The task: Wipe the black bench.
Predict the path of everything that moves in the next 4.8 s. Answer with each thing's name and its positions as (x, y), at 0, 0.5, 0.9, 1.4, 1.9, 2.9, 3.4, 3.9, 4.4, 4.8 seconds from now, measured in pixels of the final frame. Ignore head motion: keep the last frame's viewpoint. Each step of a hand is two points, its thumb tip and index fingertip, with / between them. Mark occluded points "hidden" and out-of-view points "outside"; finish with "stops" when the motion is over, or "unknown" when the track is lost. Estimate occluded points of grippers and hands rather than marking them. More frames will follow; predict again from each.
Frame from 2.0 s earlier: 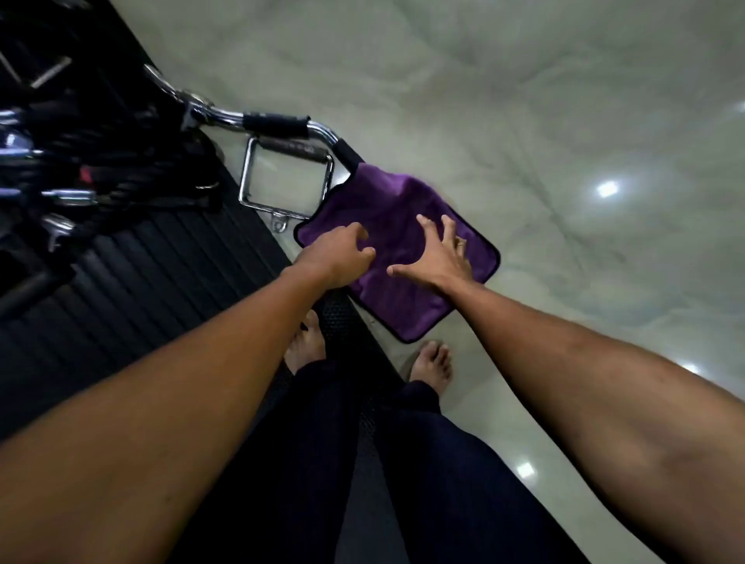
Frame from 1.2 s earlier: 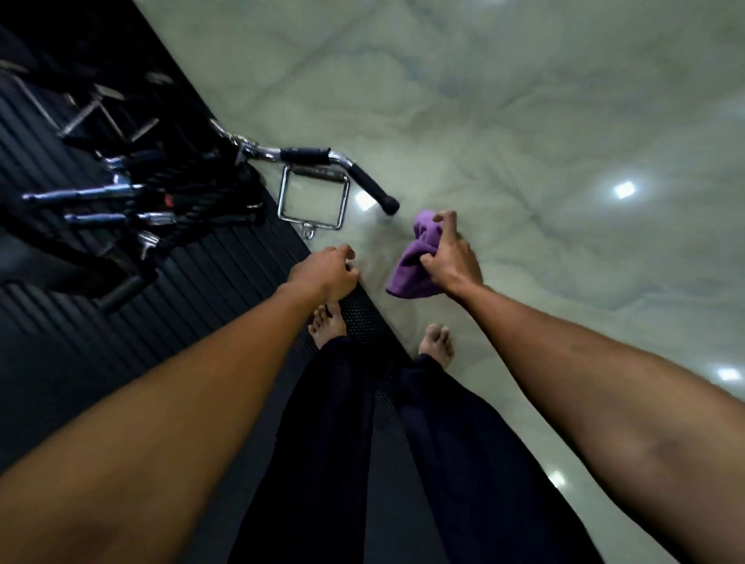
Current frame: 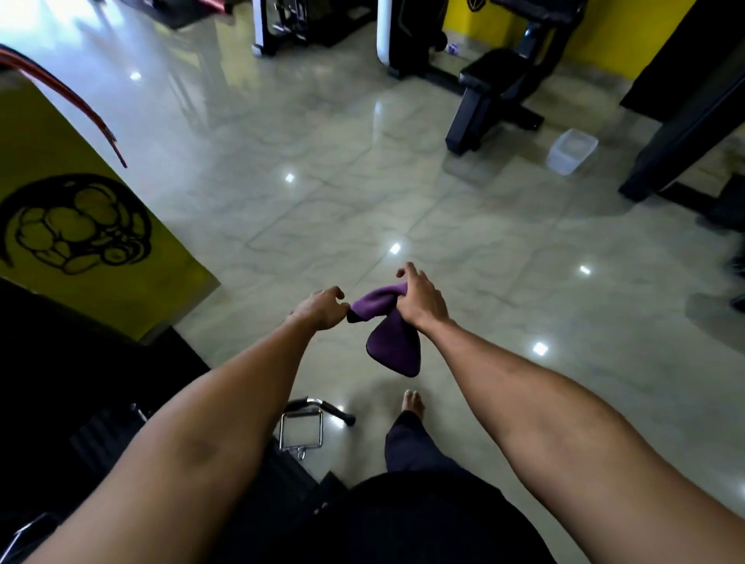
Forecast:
purple towel: (390, 323) (418, 206) (411, 140) (429, 60) (454, 15) (489, 11) (489, 45) (501, 60) stops
left hand: (346, 305)/(339, 296) (374, 192)/(367, 191) (377, 126)/(372, 126) (399, 48)/(396, 50) (431, 8)/(428, 11) (479, 5)/(478, 10) (485, 45)/(485, 49) (492, 48)/(493, 49) (495, 49)/(495, 49) (497, 53)/(497, 50)
right hand: (408, 297)/(400, 280) (422, 202)/(415, 188) (419, 121)/(420, 115) (439, 43)/(448, 46) outside/(475, 1) (503, 0)/(508, 9) (489, 40)/(500, 44) (503, 58)/(511, 61) (499, 53)/(507, 56) (498, 60)/(507, 62)

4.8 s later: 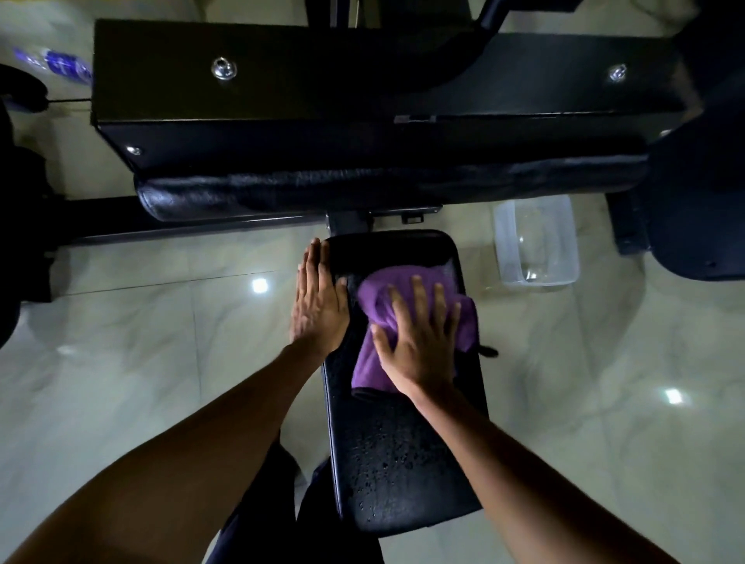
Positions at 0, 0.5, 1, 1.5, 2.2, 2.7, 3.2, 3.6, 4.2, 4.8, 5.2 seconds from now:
purple towel: (405, 314) (423, 312) (417, 283) (422, 267) (435, 270) (457, 317) (447, 359) (399, 402) (401, 436) (371, 446) (378, 411)
left hand: (337, 279)/(319, 247) (341, 281)/(320, 248) (347, 285)/(346, 246) (397, 276)/(397, 239) (395, 274)/(391, 237) (395, 271)/(398, 242) (386, 293)/(408, 276) (384, 305)/(409, 288) (384, 321)/(412, 301) stops
right hand: (376, 327)/(394, 292) (387, 310)/(409, 279) (407, 267)/(447, 242) (413, 246)/(451, 231) (422, 264)/(460, 261) (417, 299)/(457, 293) (427, 330)/(469, 341) (370, 393)/(418, 378) (379, 414)/(427, 430) (333, 442)/(386, 428) (328, 397)/(395, 388)

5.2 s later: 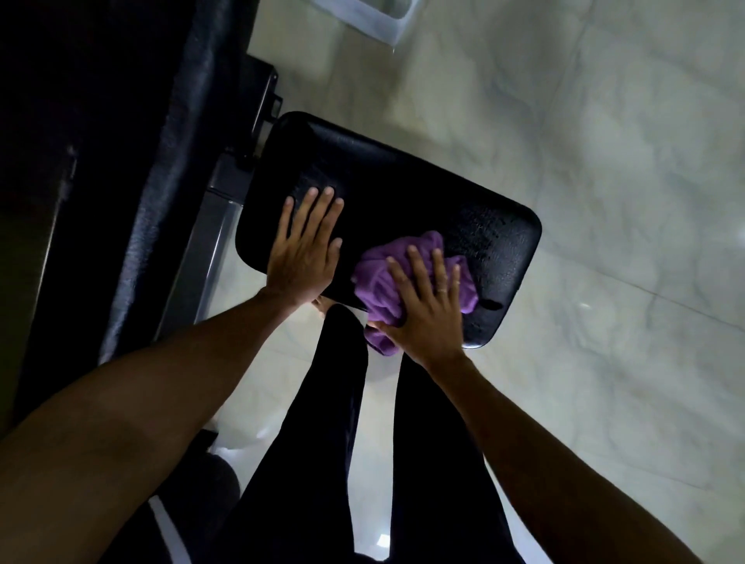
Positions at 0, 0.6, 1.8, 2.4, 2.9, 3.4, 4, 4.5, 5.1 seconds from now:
purple towel: (407, 283) (455, 241) (486, 258) (515, 244) (519, 228) (500, 278) (484, 281) (470, 319) (450, 325)
left hand: (334, 235)/(330, 198) (335, 237)/(331, 198) (459, 218)/(457, 178) (446, 211)/(456, 172) (444, 211)/(456, 170) (443, 210)/(454, 175) (436, 224)/(448, 187) (417, 254)/(429, 219) (405, 254)/(428, 219)
right hand: (372, 315)/(399, 257) (422, 246)/(456, 210) (446, 279)/(480, 229) (500, 237)/(544, 232) (509, 218)/(550, 227) (491, 259)/(533, 281) (472, 272)/(514, 269) (467, 306)/(499, 318) (463, 307)/(467, 354)

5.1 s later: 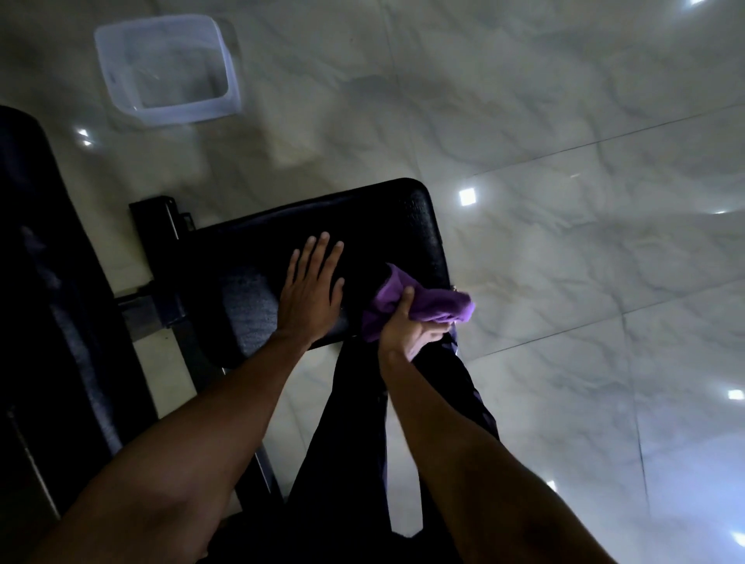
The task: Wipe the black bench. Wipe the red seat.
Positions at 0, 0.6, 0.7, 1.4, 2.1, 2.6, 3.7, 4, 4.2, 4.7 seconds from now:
purple towel: (413, 305) (433, 259) (448, 237) outside outside hidden hidden hidden hidden hidden
left hand: (335, 279)/(332, 242) (332, 274)/(334, 231) (338, 256)/(338, 213) outside unknown
right hand: (409, 286)/(445, 316) (425, 268)/(466, 219) (437, 249)/(481, 188) outside unknown

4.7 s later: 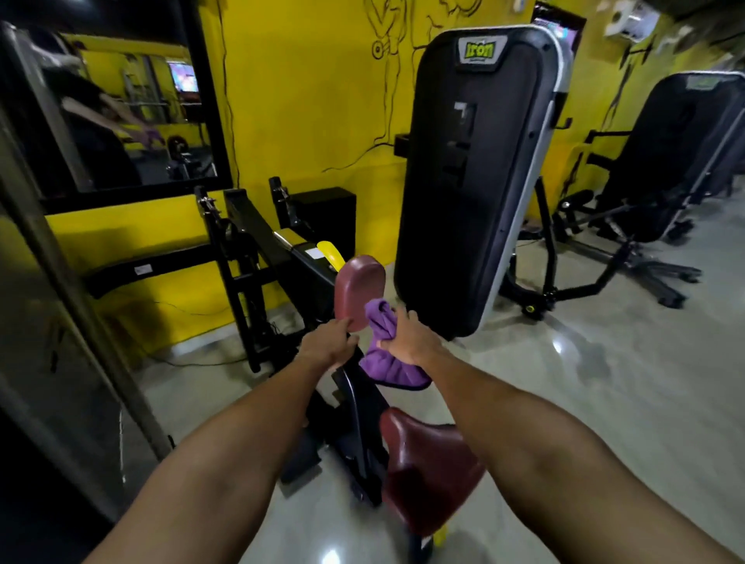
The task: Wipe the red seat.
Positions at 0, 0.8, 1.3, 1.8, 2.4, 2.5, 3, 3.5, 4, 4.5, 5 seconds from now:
purple towel: (388, 348) (361, 273) (374, 263) (379, 271) (380, 275) (379, 265) (384, 278) (390, 286) (387, 296) (378, 302) (384, 298)
left hand: (358, 335)/(352, 321) (351, 258)/(360, 256) (357, 254)/(367, 251) (359, 253)/(369, 250) stops
right hand: (377, 341)/(395, 309) (350, 267)/(375, 264) (366, 252)/(387, 251) (380, 252)/(381, 265) (384, 260)/(380, 261) (375, 258)/(388, 251) (389, 269)/(387, 276) (382, 285)/(390, 285) (370, 297)/(377, 307) (363, 299)/(375, 304) (374, 299)/(385, 303)

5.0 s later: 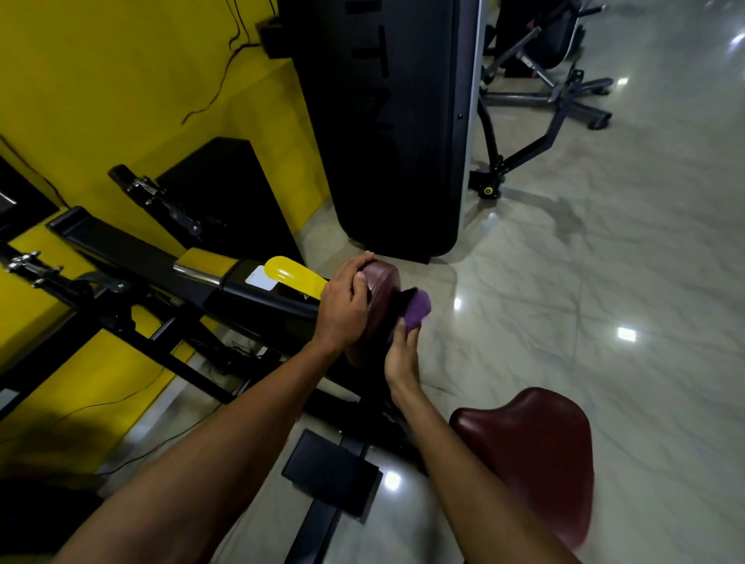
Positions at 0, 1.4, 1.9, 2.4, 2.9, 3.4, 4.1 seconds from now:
purple towel: (411, 310) (398, 332) (399, 322) (407, 282) (401, 284) (403, 329) (405, 296)
right hand: (402, 322)/(412, 314) (367, 371)/(400, 322) (386, 324)/(409, 321) (405, 285)/(404, 285) (406, 276)/(392, 278) (398, 300)/(386, 305) (405, 291)/(399, 298)

